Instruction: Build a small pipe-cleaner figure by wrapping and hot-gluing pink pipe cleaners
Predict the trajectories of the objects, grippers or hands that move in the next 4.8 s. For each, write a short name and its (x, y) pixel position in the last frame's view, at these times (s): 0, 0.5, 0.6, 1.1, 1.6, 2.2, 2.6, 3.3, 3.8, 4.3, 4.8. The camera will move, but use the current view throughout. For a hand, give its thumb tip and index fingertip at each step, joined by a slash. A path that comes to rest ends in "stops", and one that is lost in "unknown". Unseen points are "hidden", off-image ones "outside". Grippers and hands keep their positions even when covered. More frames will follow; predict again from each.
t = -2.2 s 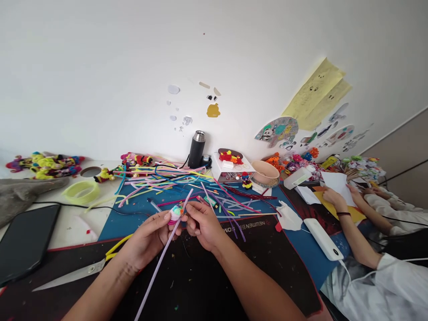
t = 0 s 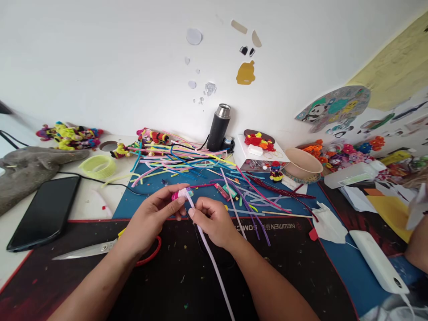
small pink and white pipe-cleaner figure: (183, 193) (183, 194) (183, 194) (183, 195) (183, 196) (182, 196) (183, 200) (181, 205) (183, 210) (185, 219) (187, 224)
pale pink pipe cleaner: (211, 255) (211, 256) (211, 257) (210, 258) (211, 258) (218, 253) (227, 254) (226, 249) (227, 249) (231, 249) (231, 248)
left hand: (188, 196)/(189, 187) (187, 194)/(188, 189) (187, 194)/(188, 189) (186, 194)/(186, 192) (186, 194)/(184, 192) (184, 193)/(183, 190) (186, 195)/(182, 190) (183, 198)/(182, 195) (185, 203)/(186, 202) (187, 213)/(189, 207) (187, 220)/(191, 211)
right hand: (187, 210)/(200, 220) (187, 211)/(201, 220) (187, 211)/(200, 221) (185, 214)/(199, 222) (184, 214)/(197, 222) (187, 206)/(193, 216) (187, 206)/(192, 213) (187, 205)/(195, 212) (189, 205)/(194, 209) (187, 215)/(197, 211) (190, 221)/(198, 212)

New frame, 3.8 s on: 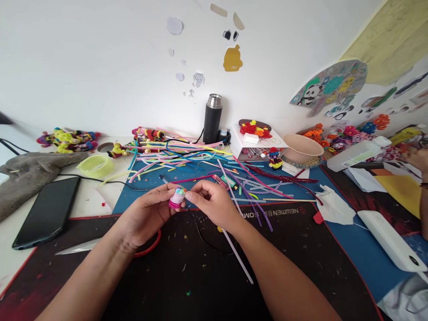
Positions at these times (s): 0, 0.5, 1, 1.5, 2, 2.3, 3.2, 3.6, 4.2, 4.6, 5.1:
small pink and white pipe-cleaner figure: (177, 198) (179, 206) (181, 210) (180, 209) (180, 204) (181, 200) (173, 189) (167, 180) (169, 185) (169, 182) (168, 178)
pale pink pipe cleaner: (225, 234) (225, 232) (225, 231) (228, 234) (233, 235) (240, 242) (238, 243) (236, 248) (214, 229) hidden hidden
left hand: (179, 191)/(180, 190) (179, 198)/(183, 194) (179, 204)/(185, 197) (179, 204)/(186, 192) (179, 200)/(184, 189) (182, 196)/(185, 187) (174, 187)/(174, 181) (173, 180)/(167, 173) (179, 189)/(177, 182) (177, 183)/(173, 175) (170, 181)/(168, 173)
right hand: (184, 194)/(190, 199) (180, 201)/(193, 199) (183, 206)/(194, 199) (181, 206)/(189, 198) (184, 199)/(187, 196) (184, 195)/(188, 194) (187, 195)/(192, 197) (189, 189)/(193, 194) (193, 181)/(198, 188) (204, 171)/(206, 180) (219, 176)/(215, 185)

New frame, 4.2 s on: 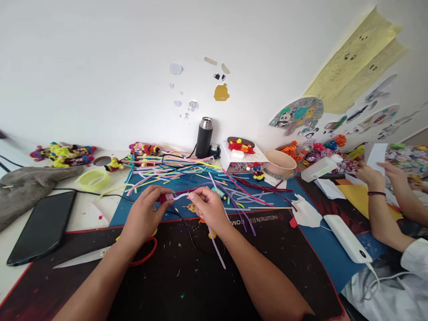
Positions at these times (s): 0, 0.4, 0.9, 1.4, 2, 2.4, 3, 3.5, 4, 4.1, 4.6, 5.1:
small pink and white pipe-cleaner figure: (167, 197) (167, 195) (166, 191) (119, 178) (147, 184) (157, 186) (165, 190) (165, 189) (166, 191) (167, 191) stops
pale pink pipe cleaner: (208, 226) (209, 222) (219, 229) (256, 221) (251, 227) (241, 225) (233, 225) stops
pale pink pipe cleaner: (217, 190) (217, 190) (217, 190) (217, 190) (217, 190) (217, 190) (224, 214) (200, 188) (239, 228) (233, 217) (229, 211) (200, 226)
left hand: (175, 200)/(174, 194) (174, 195)/(170, 189) (169, 194)/(165, 187) (128, 180)/(121, 180) (151, 184)/(143, 180) (160, 187)/(155, 182) (168, 191)/(166, 186) (170, 192)/(168, 187) (172, 192)/(167, 187) (173, 192)/(168, 187) stops
right hand: (189, 193)/(192, 199) (198, 185)/(199, 193) (210, 189)/(207, 196) (244, 180)/(243, 186) (229, 187)/(229, 189) (220, 188)/(222, 188) (214, 186)/(216, 191) (204, 189)/(209, 195) (234, 168)/(237, 175) (232, 172)/(235, 178) (219, 185)/(221, 186) (189, 208)/(194, 208)

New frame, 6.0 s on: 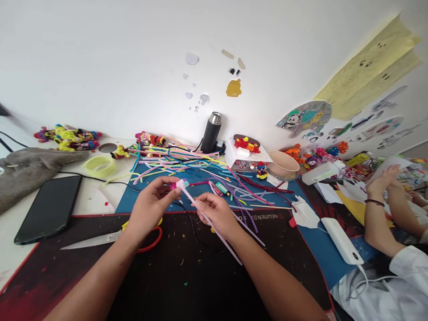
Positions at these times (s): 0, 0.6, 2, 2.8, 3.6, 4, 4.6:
small pink and white pipe-cleaner figure: (180, 185) (193, 199) (175, 183) (174, 183) (173, 182) (179, 186) (183, 193)
yellow hot glue gun: (213, 229) hidden (207, 207) (217, 192) (207, 186) (208, 185) (212, 189)
pale pink pipe cleaner: (211, 224) (213, 228) (188, 222) (186, 220) (185, 223) (189, 226) (191, 234)
left hand: (186, 188)/(180, 182) (192, 198)/(193, 192) (175, 184)/(173, 181) (174, 184)/(174, 182) (173, 185)/(171, 183) (179, 187)/(177, 183) (185, 192)/(185, 187)
right hand: (194, 200)/(194, 205) (198, 195)/(200, 203) (206, 219)/(215, 220) (223, 199)/(217, 203) (207, 196)/(199, 198) (207, 196)/(198, 196) (211, 196)/(196, 194)

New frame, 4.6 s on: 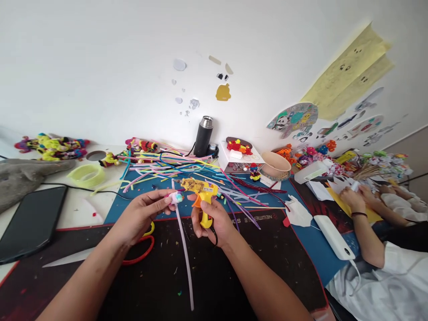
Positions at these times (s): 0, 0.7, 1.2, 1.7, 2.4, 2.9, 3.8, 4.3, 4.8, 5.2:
right hand: (202, 200)/(188, 199) (203, 196)/(193, 203) (200, 196)/(198, 207) (198, 195)/(200, 207) (197, 195)/(200, 207) (197, 197)/(200, 209) (198, 200)/(203, 215) (197, 202)/(204, 218) (197, 203)/(204, 217) (197, 201)/(202, 213)

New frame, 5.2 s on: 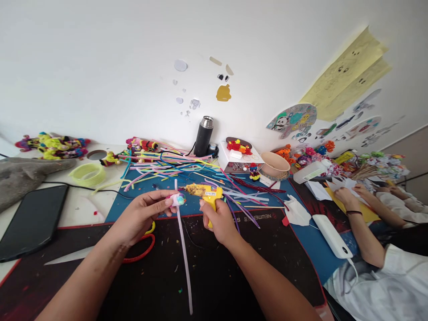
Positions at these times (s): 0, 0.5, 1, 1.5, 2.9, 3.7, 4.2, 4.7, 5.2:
small pink and white pipe-cleaner figure: (177, 200) (180, 202) (180, 203) (180, 203) (172, 198) (175, 200) (175, 198) (166, 191) (171, 189)
yellow hot glue gun: (209, 195) (211, 191) (211, 191) (211, 191) (211, 205) (206, 221) stops
pale pink pipe cleaner: (184, 246) (186, 249) (186, 250) (185, 250) (180, 245) (181, 246) (180, 238) (186, 230) (193, 237)
left hand: (177, 200)/(178, 193) (179, 201)/(179, 197) (180, 202)/(181, 198) (179, 203)/(181, 199) (169, 198)/(173, 191) (174, 199)/(179, 194) (172, 197)/(177, 193) (165, 192)/(169, 187) (174, 189)/(172, 183)
right hand: (198, 200)/(203, 212) (199, 196)/(201, 206) (199, 196)/(202, 207) (199, 196)/(202, 207) (209, 196)/(203, 209) (198, 204)/(194, 213) (180, 198)/(179, 210) (180, 193)/(179, 203) (181, 201)/(186, 209)

